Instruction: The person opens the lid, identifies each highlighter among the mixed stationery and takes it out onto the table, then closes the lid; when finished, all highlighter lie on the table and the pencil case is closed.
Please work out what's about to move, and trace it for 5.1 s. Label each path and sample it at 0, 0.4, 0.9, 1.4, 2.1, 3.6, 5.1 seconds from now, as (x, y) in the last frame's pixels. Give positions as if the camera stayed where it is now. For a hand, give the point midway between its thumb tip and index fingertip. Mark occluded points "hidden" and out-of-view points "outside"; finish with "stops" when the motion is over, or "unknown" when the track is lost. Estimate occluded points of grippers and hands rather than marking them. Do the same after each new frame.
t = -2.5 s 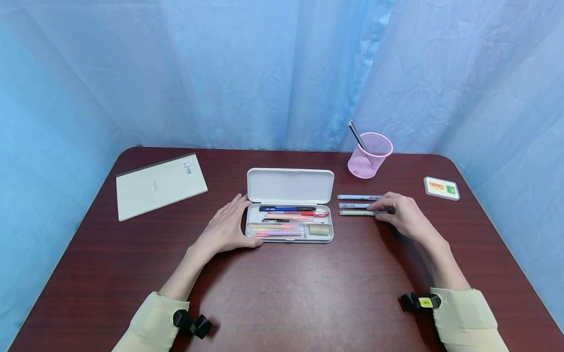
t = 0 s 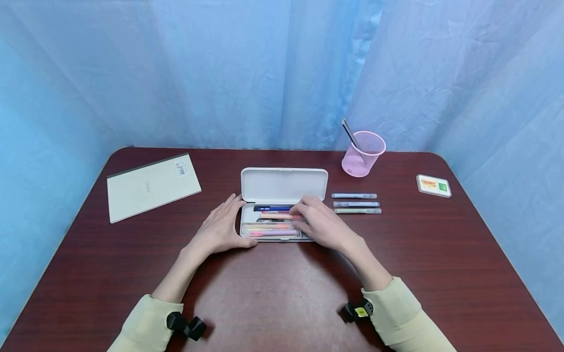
peach highlighter: (285, 217) (285, 217) (286, 216) (285, 217) (289, 215) (358, 217) (357, 218)
right hand: (297, 219) (297, 218) (295, 218) (294, 218) (305, 216) (372, 217) (370, 218)

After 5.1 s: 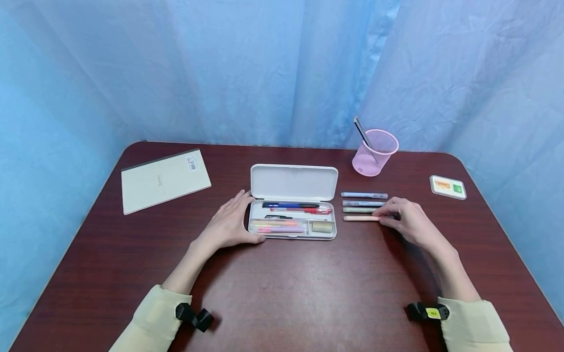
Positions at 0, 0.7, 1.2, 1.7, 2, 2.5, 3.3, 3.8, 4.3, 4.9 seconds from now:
right hand: (380, 218) (380, 218) (380, 218) (380, 217) (380, 217) (352, 207) (289, 226) (289, 231) stops

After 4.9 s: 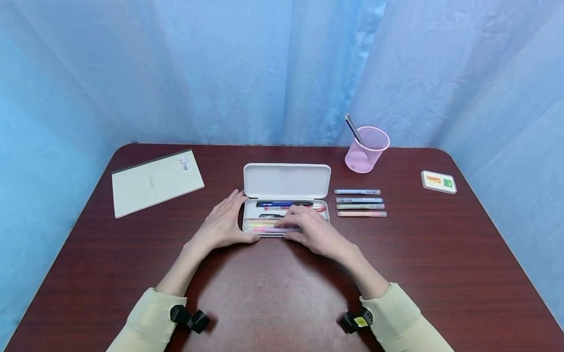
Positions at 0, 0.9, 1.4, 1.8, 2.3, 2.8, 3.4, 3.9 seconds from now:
purple-pink highlighter: (278, 230) (320, 219) (355, 220) (362, 220) stops
right hand: (283, 230) (329, 221) (363, 222) (371, 221) stops

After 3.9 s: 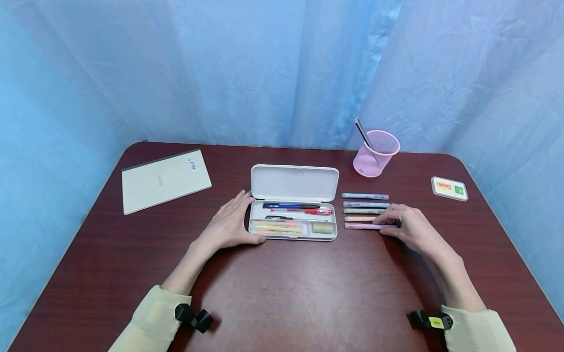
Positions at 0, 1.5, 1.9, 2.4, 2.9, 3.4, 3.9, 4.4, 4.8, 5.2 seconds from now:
right hand: (380, 227) (380, 227) (381, 226) (364, 219) (313, 221) (296, 231) stops

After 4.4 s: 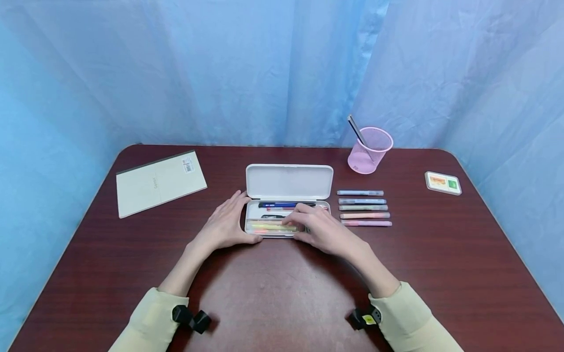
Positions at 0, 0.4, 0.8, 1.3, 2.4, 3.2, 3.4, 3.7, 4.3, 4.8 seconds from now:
pink-beige highlighter: (276, 232) (276, 232) (276, 231) (279, 231) (329, 224) (368, 227) stops
right hand: (292, 230) (292, 231) (289, 232) (289, 231) (340, 224) (385, 228) stops

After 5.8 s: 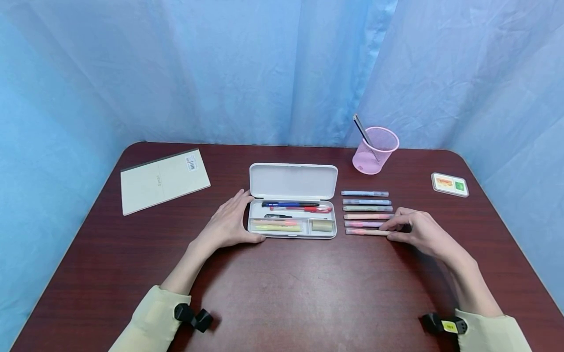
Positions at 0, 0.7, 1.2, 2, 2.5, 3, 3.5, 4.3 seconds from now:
right hand: (385, 233) (386, 233) (387, 233) (336, 214) (294, 224) (290, 230) (290, 234) (293, 234)

